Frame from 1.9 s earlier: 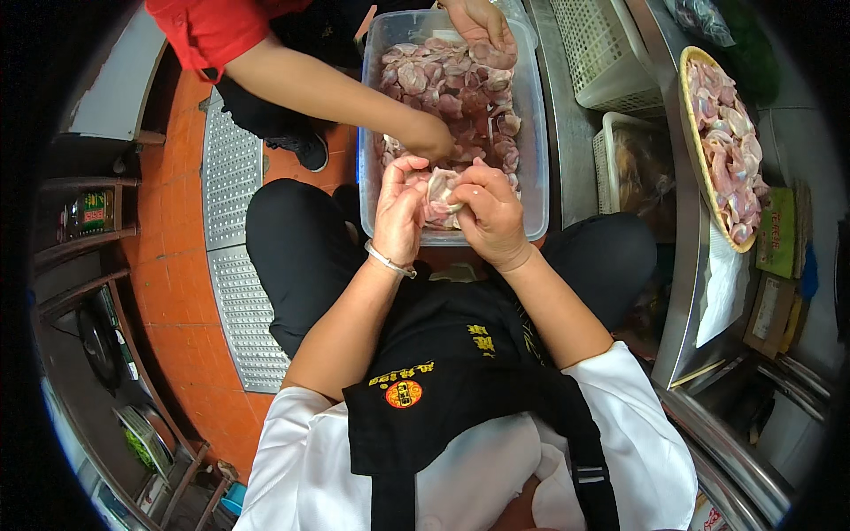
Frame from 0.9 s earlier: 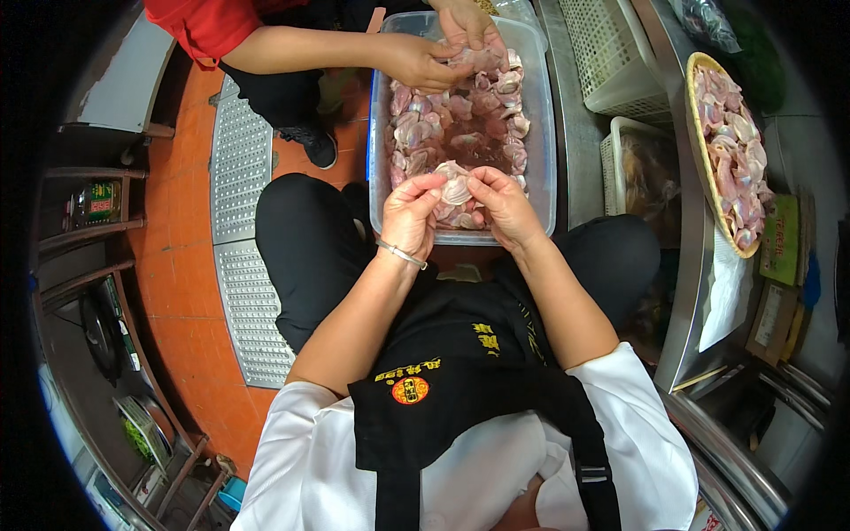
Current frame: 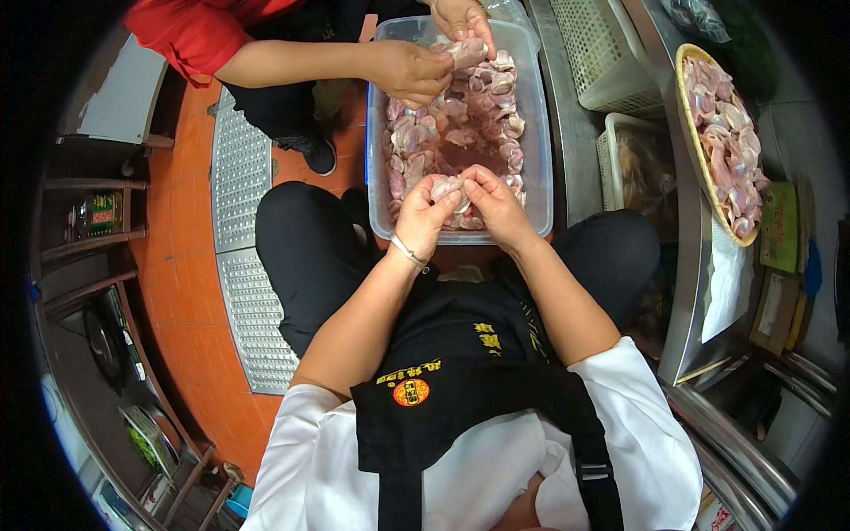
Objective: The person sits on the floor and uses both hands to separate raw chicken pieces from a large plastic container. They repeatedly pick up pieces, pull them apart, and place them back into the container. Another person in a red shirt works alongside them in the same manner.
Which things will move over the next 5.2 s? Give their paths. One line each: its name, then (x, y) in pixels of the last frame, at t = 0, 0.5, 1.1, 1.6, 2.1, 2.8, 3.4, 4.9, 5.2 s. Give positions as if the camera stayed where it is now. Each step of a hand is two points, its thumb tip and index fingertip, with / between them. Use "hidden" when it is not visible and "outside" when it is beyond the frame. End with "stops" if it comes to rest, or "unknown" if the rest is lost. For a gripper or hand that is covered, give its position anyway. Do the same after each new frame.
pale raw chicken gizzard: (449, 192) (444, 209) (779, 189) hidden hidden hidden hidden hidden hidden
left hand: (460, 193)/(456, 183) (434, 181)/(443, 185) (424, 176)/(420, 163) (417, 179)/(416, 160) (458, 193)/(459, 170) (465, 203)/(462, 168) (454, 193)/(459, 185) (451, 192)/(458, 175) (453, 194)/(461, 175)
right hand: (463, 182)/(457, 188) (452, 199)/(455, 195) (782, 200)/(784, 202) (479, 177)/(475, 168) (474, 202)/(469, 176) (468, 166)/(464, 172) (469, 174)/(462, 172) (475, 168)/(480, 164) (486, 157)/(490, 159)

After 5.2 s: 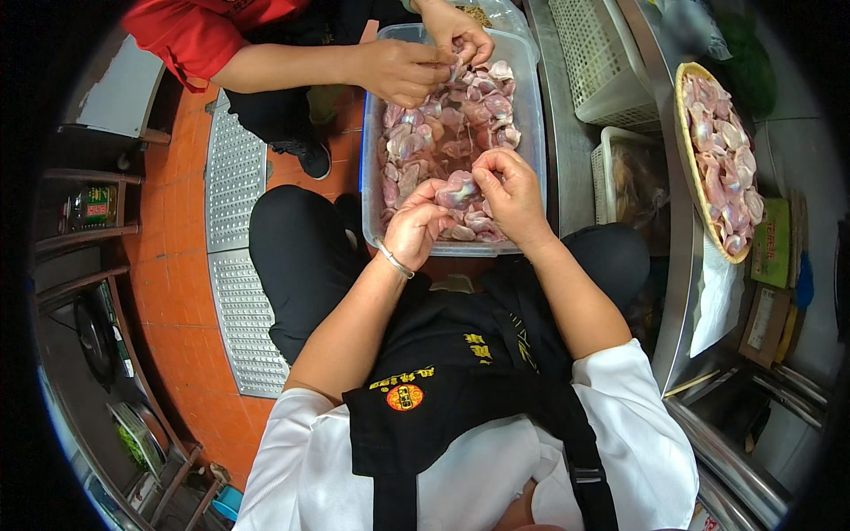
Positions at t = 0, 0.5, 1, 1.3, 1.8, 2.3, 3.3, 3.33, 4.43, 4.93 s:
left hand: (445, 206)/(453, 187) (446, 217)/(455, 201) (444, 217)/(453, 205) (438, 208)/(451, 191) (420, 190)/(433, 181) (441, 208)/(451, 185) (443, 211)/(450, 186) (442, 210)/(449, 185) (437, 188)/(435, 175) (427, 182)/(438, 181)
right hand: (478, 170)/(482, 172) (481, 163)/(484, 171) (478, 159)/(478, 170) (477, 150)/(475, 151) (471, 178)/(467, 171) (455, 198)/(454, 185) (481, 156)/(477, 159) (479, 157)/(475, 157) (450, 196)/(450, 181) (459, 184)/(453, 186)

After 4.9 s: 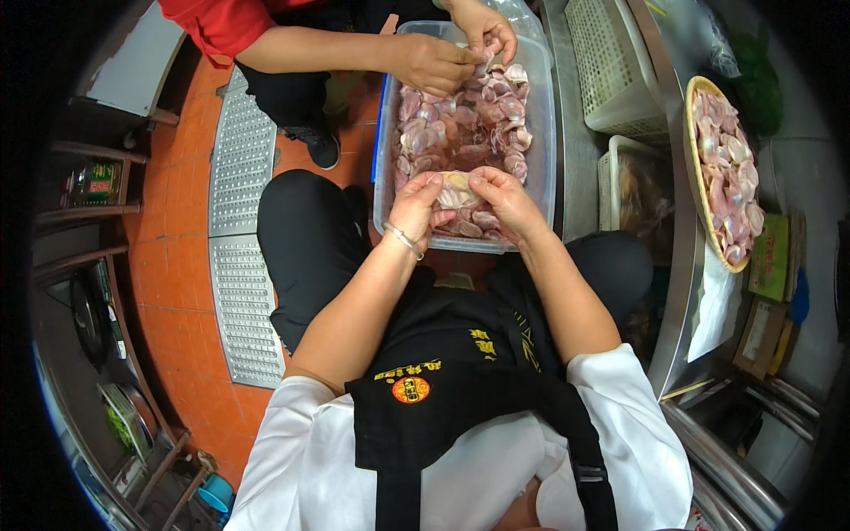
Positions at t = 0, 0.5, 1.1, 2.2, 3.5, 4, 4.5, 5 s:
pink raw chicken gizzard with yellowish lining: (457, 190) (453, 184) (470, 201) (471, 214) (477, 213) stops
left hand: (440, 177)/(450, 177) (431, 173)/(441, 168) (456, 193)/(462, 181) (458, 202)/(467, 204) (457, 195)/(470, 197) (460, 203)/(472, 201) (462, 194)/(470, 202) (466, 207)/(473, 203)
right hand: (471, 180)/(465, 182) (478, 169)/(470, 167) (480, 165)/(469, 179) (462, 175)/(460, 190) (469, 174)/(463, 192) stops

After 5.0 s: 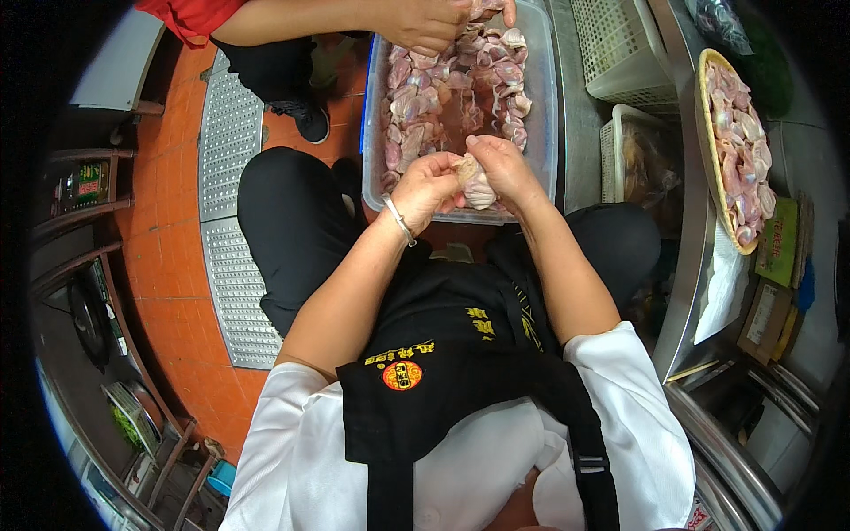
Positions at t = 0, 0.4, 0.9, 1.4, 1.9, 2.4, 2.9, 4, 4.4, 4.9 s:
pink raw chicken gizzard with yellowish lining: (475, 183) (475, 184) (476, 180) (473, 165) (482, 147) (492, 129) (492, 154) (490, 159) stops
left hand: (462, 176)/(469, 172) (460, 177)/(467, 173) (458, 177)/(467, 168) (460, 160)/(467, 151) (427, 146)/(434, 140) (452, 158)/(455, 118) (475, 140)/(476, 140) (483, 144)/(485, 147) (483, 152)/(486, 152) (481, 149)/(482, 145)
right hand: (468, 139)/(460, 160) (465, 138)/(455, 156) (467, 135)/(461, 152) (479, 132)/(470, 138) (469, 123)/(471, 113) (498, 108)/(484, 112) (494, 121)/(487, 129) (489, 121)/(483, 133) stops

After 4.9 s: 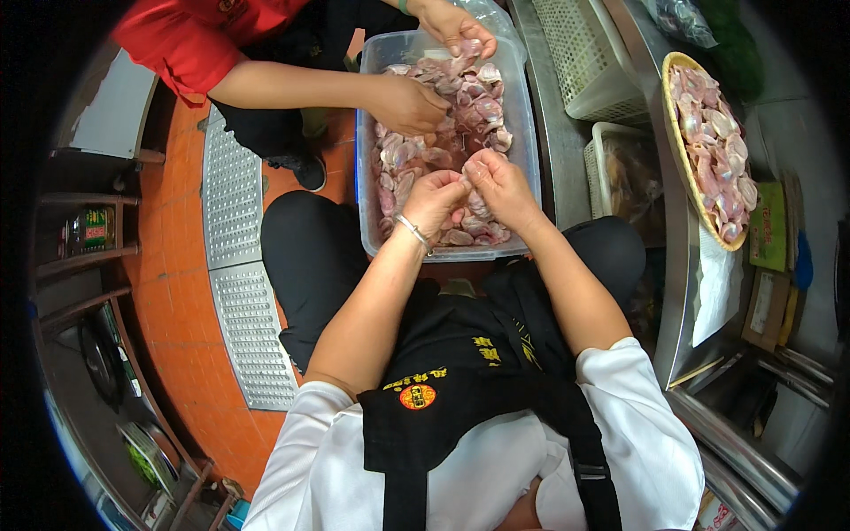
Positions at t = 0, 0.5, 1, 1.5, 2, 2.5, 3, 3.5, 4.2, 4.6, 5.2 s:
pink raw chicken gizzard with yellowish lining: (475, 200) (476, 192) (482, 188) (484, 189) (478, 188) (479, 187) (493, 181) (483, 183) (470, 188) (467, 191) (463, 193)
left hand: (467, 190)/(468, 186) (472, 193)/(471, 187) (473, 197)/(472, 180) (476, 199)/(474, 183) (468, 196)/(471, 184) (464, 189)/(473, 183) (446, 176)/(455, 179) (441, 193)/(437, 184) (469, 183)/(469, 185) (450, 167)/(457, 178) (446, 172)/(450, 181)
right hand: (469, 163)/(470, 173) (472, 159)/(471, 170) (483, 151)/(477, 166) (487, 148)/(476, 164) (481, 152)/(473, 172) (482, 151)/(472, 168) (493, 143)/(483, 161) (469, 173)/(465, 165) (468, 167)/(457, 169) (477, 162)/(462, 165) (465, 174)/(462, 175)

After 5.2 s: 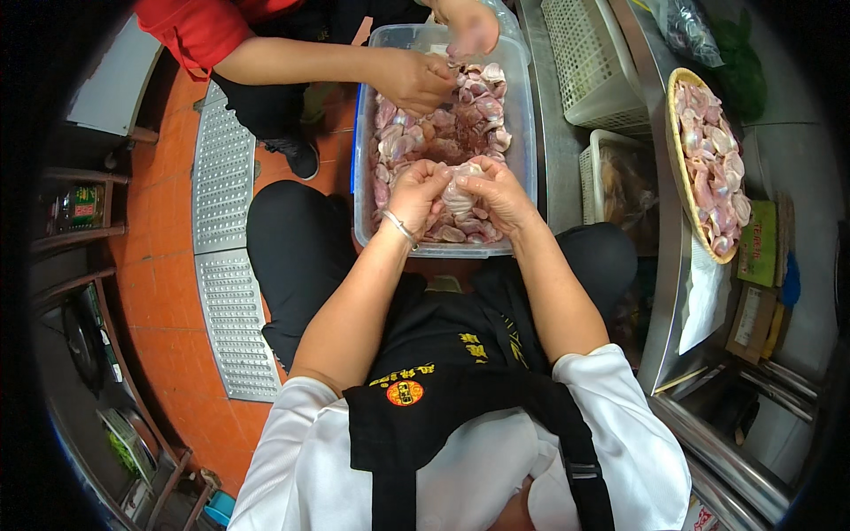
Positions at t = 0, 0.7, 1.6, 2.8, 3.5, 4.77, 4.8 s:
left hand: (444, 167)/(447, 177) (456, 187)/(462, 187) (457, 189)/(462, 184) (451, 181)/(453, 182) (433, 199)/(425, 151) (445, 170)/(444, 176) (444, 170)/(446, 177)
right hand: (463, 171)/(460, 171) (474, 165)/(469, 168) (487, 152)/(478, 162) (472, 160)/(466, 170) (465, 172)/(465, 173) (464, 168)/(454, 186) (467, 167)/(455, 186)

